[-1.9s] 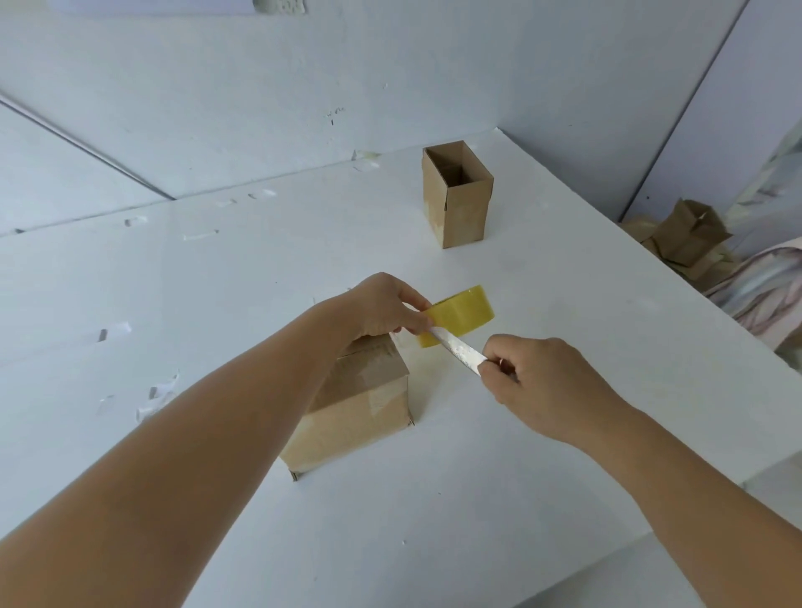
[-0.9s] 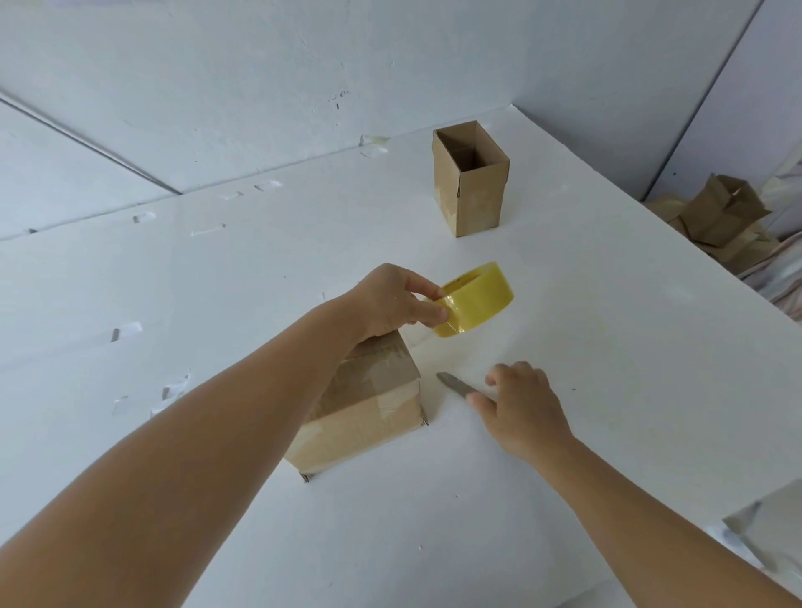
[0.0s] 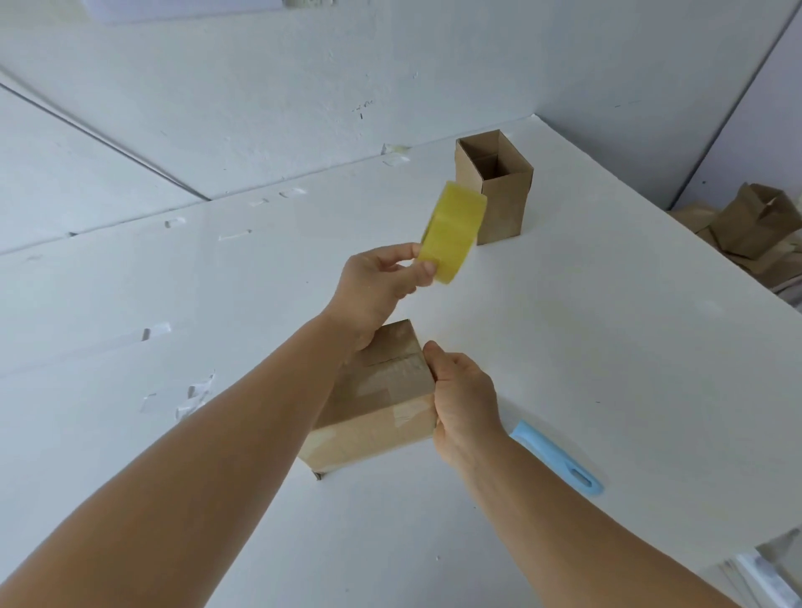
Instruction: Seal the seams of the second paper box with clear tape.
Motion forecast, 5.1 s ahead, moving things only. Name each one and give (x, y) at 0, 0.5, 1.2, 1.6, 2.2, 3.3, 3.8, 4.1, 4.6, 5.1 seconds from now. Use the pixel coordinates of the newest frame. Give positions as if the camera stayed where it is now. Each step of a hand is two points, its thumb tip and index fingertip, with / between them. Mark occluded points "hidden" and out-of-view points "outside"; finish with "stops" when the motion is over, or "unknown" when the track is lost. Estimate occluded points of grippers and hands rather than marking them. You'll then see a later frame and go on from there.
brown cardboard box: (376, 399) (367, 395) (365, 429) (369, 432) (369, 432) (369, 432) (369, 432) (369, 432) (355, 441) (340, 448)
yellowish roll of clear tape: (452, 232) (385, 266) (319, 264) (374, 271) (407, 285) (475, 365) (467, 378) (457, 386) (448, 391) (430, 376)
left hand: (436, 266)/(436, 256) (371, 300)/(367, 287) (313, 301)/(323, 292) (331, 311)/(347, 295) (357, 321)/(354, 334) (308, 334)/(309, 335) (320, 350)/(323, 350) (338, 351)/(334, 354) (361, 338)/(355, 316) (401, 370)/(394, 324)
right hand: (424, 343)/(421, 363) (416, 348)/(412, 387) (378, 335)/(347, 318) (385, 235)/(371, 229) (434, 212)/(419, 235) (447, 314)/(462, 326) (444, 332)/(454, 344) (431, 338)/(441, 348) (427, 340)/(438, 350) (413, 336)/(413, 343)

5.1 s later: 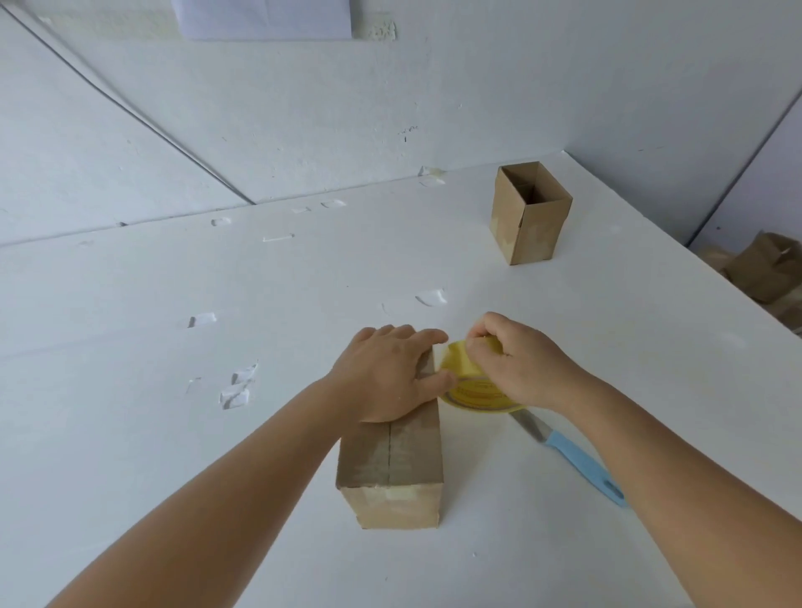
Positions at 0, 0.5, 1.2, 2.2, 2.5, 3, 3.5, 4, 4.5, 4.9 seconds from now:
brown cardboard box: (392, 436) (382, 441) (387, 430) (414, 450) (415, 450) (419, 450) (414, 448) (416, 447) (415, 441) (407, 446)
yellowish roll of clear tape: (480, 376) (473, 362) (480, 351) (481, 318) (484, 319) (490, 318) (483, 307) (480, 307) (430, 248) (356, 294)
knife with light blue handle: (558, 443) (558, 443) (558, 443) (550, 431) (538, 399) (509, 373) (502, 409) (539, 440) stops
left hand: (456, 367)/(447, 326) (419, 361)/(404, 328) (458, 348)/(473, 349) (455, 343)/(459, 330) (457, 341)/(461, 330) (461, 338)/(463, 328) (458, 328)/(459, 317) (456, 329)/(459, 317) (420, 284)/(420, 271) (353, 337)/(358, 324)
right hand: (467, 338)/(465, 345) (436, 334)/(454, 340) (466, 297)/(466, 309) (550, 430)/(550, 431) (534, 385)/(552, 411) (516, 363)/(515, 371) (498, 396)/(506, 411) (424, 348)/(421, 362) (424, 355)/(421, 370) (411, 364)/(433, 399)

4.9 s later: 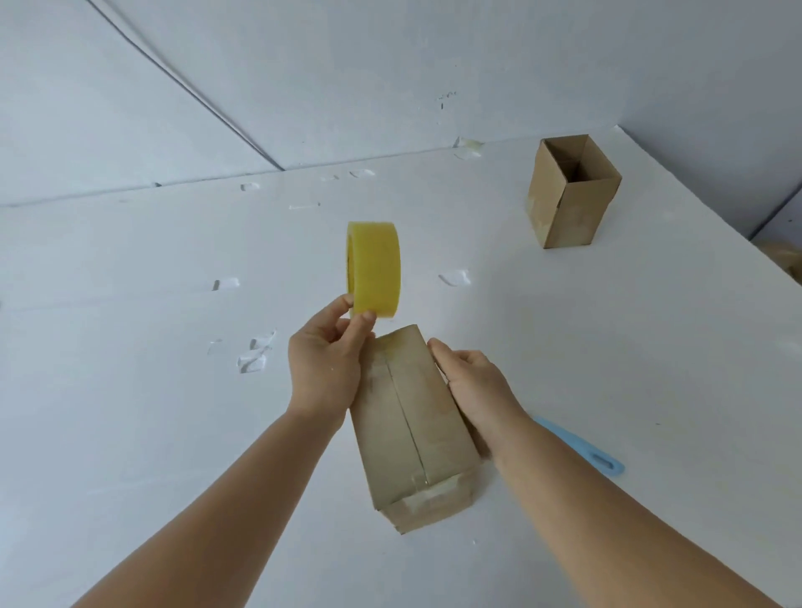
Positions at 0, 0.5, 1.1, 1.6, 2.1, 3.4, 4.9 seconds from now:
yellowish roll of clear tape: (373, 268) (371, 269) (426, 270) (505, 386) (568, 435) (526, 455) (519, 477)
left hand: (367, 313)/(373, 300) (368, 310)/(371, 294) (382, 315)/(404, 296) (399, 438)/(386, 441) (334, 479)/(328, 501) (352, 480)/(342, 469) (400, 514)/(408, 430)
right hand: (426, 346)/(446, 383) (419, 331)/(399, 334) (467, 215)/(420, 207) (490, 297)/(500, 333) (488, 389)/(528, 392) (480, 410)/(503, 419) (470, 415)/(502, 439)

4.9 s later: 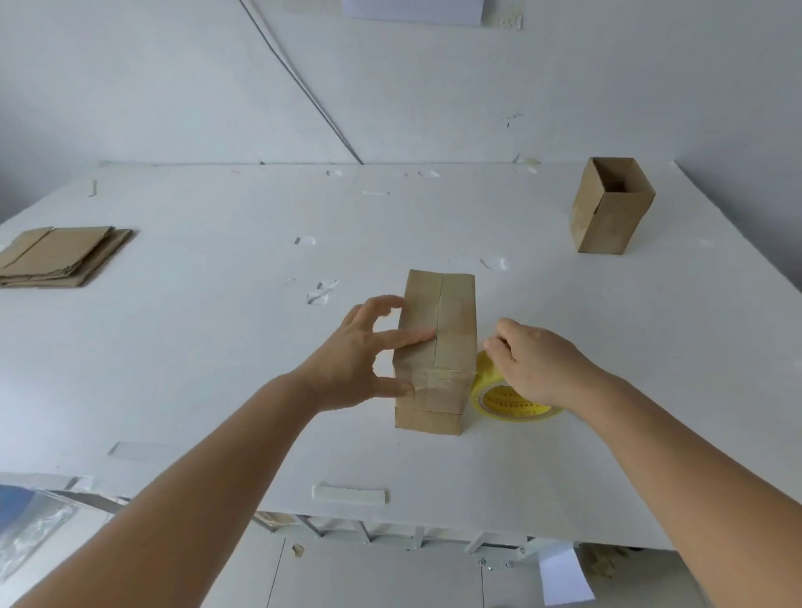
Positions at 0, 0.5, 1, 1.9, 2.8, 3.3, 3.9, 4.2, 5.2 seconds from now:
brown cardboard box: (436, 352) (419, 354) (416, 351) (407, 358) (406, 363) (408, 364) (406, 363) (406, 364) (405, 370)
yellowish roll of clear tape: (515, 386) (512, 372) (537, 361) (547, 319) (536, 310) (537, 289) (534, 290) (532, 291) (472, 247)
knife with light blue handle: (561, 386) (561, 386) (561, 386) (538, 384) (557, 377) (521, 388) (525, 393) stops
left hand: (421, 386)/(437, 330) (478, 372)/(483, 316) (488, 359)/(486, 325) (501, 337)/(517, 333) (501, 326)/(514, 325) (504, 317)/(513, 308) (506, 315)/(510, 305) (504, 315)/(508, 304) (450, 281)/(458, 266)
right hand: (485, 336)/(507, 356) (508, 340)/(508, 363) (506, 337)/(511, 346) (548, 368)/(544, 359) (559, 367)/(590, 403) (542, 384)/(532, 390) (493, 325)/(479, 352) (464, 329)/(459, 342) (473, 359)/(455, 361)

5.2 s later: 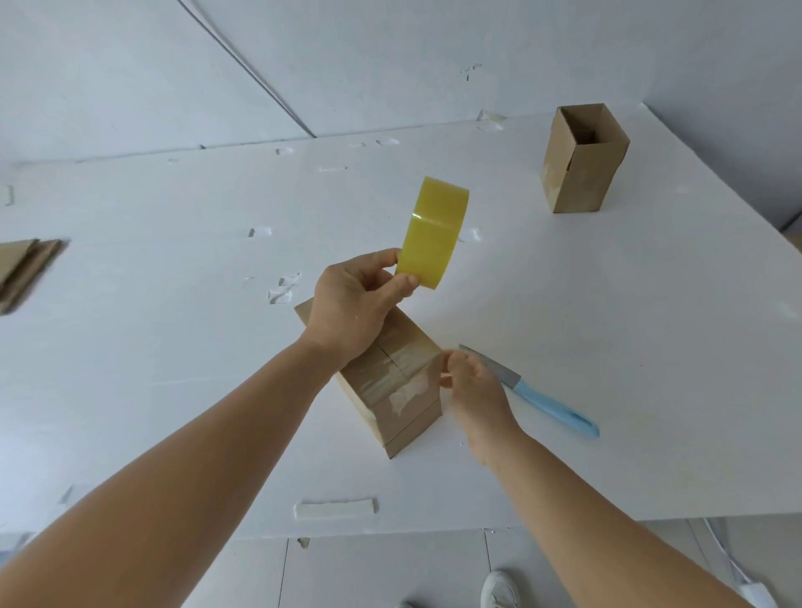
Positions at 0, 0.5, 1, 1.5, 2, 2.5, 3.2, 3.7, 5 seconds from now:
brown cardboard box: (380, 370) (376, 369) (389, 378) (389, 374) (384, 371) (369, 369) (383, 363) (387, 365) (526, 160)
yellowish roll of clear tape: (434, 232) (434, 233) (468, 241) (508, 267) (541, 332) (541, 349) stops
left hand: (416, 269)/(421, 252) (415, 272)/(419, 255) (438, 282)/(453, 257) (493, 277)/(466, 289) (456, 377)/(452, 334) (391, 398)/(341, 324) (342, 301)/(321, 255) (349, 306)/(357, 325) (502, 198)/(498, 177)
right hand: (452, 348)/(433, 351) (432, 341)/(419, 307) (447, 270)/(447, 270) (507, 259)/(514, 291) (534, 338)/(540, 352) (390, 361)/(404, 309) (375, 287)/(370, 247) (381, 294)/(381, 309) (547, 205)/(554, 192)

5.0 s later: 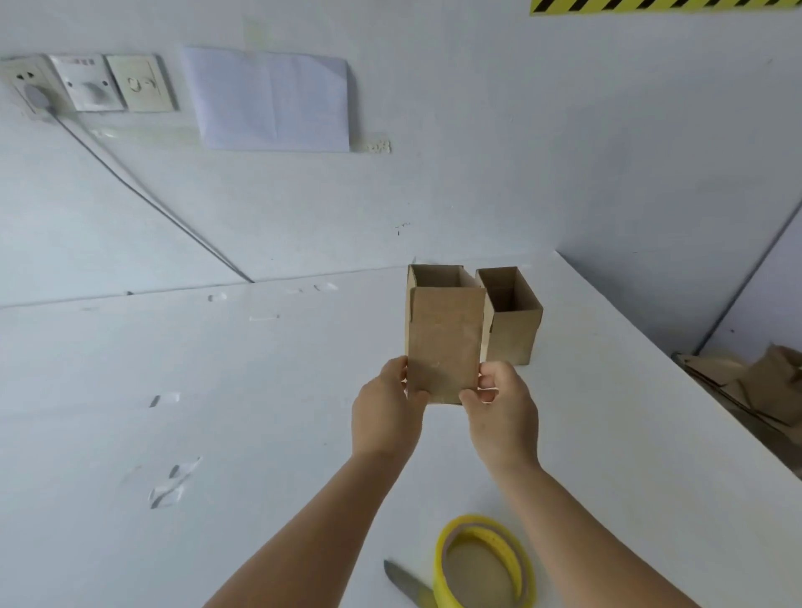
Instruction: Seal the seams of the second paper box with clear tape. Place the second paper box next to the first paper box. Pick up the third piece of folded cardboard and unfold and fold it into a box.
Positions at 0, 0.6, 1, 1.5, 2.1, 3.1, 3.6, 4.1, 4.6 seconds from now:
left hand: (418, 385)/(414, 360) (430, 360)/(437, 368) (436, 369)/(434, 351) (366, 443)/(357, 396) outside outside outside outside outside
right hand: (466, 390)/(471, 377) (476, 377)/(481, 355) (465, 381)/(481, 353) (398, 444)/(409, 400) outside outside outside outside outside

